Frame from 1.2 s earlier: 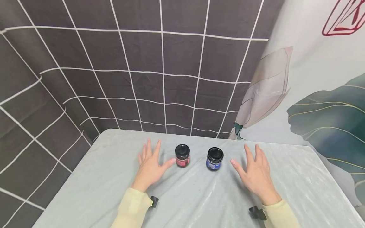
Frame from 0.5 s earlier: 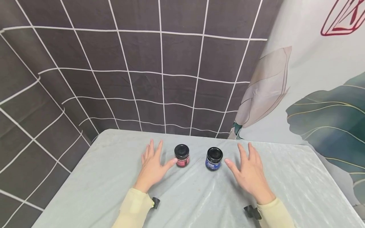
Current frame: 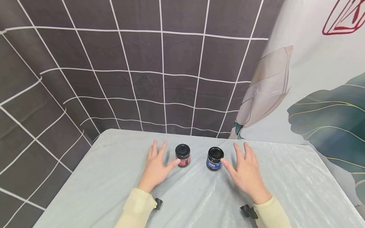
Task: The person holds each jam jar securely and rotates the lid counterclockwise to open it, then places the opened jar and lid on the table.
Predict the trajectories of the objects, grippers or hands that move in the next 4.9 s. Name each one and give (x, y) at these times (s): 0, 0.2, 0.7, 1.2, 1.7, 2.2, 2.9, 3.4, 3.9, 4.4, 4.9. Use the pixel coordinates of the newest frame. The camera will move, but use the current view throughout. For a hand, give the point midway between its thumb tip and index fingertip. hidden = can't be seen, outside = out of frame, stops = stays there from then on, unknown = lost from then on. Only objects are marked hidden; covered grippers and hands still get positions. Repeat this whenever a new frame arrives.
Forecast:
right hand: (232, 152) (230, 152) (227, 151) (224, 151) (220, 151) (217, 150) (210, 151) (207, 151) (203, 151) (197, 150) (192, 149)

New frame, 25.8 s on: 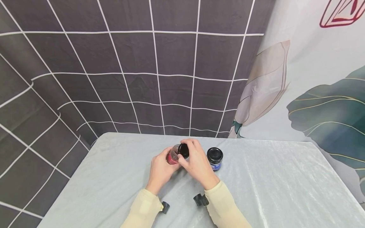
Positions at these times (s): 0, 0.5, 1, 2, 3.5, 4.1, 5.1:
left hand: (181, 156) (180, 156) (180, 156) (179, 156) (176, 155) (175, 155) (173, 155)

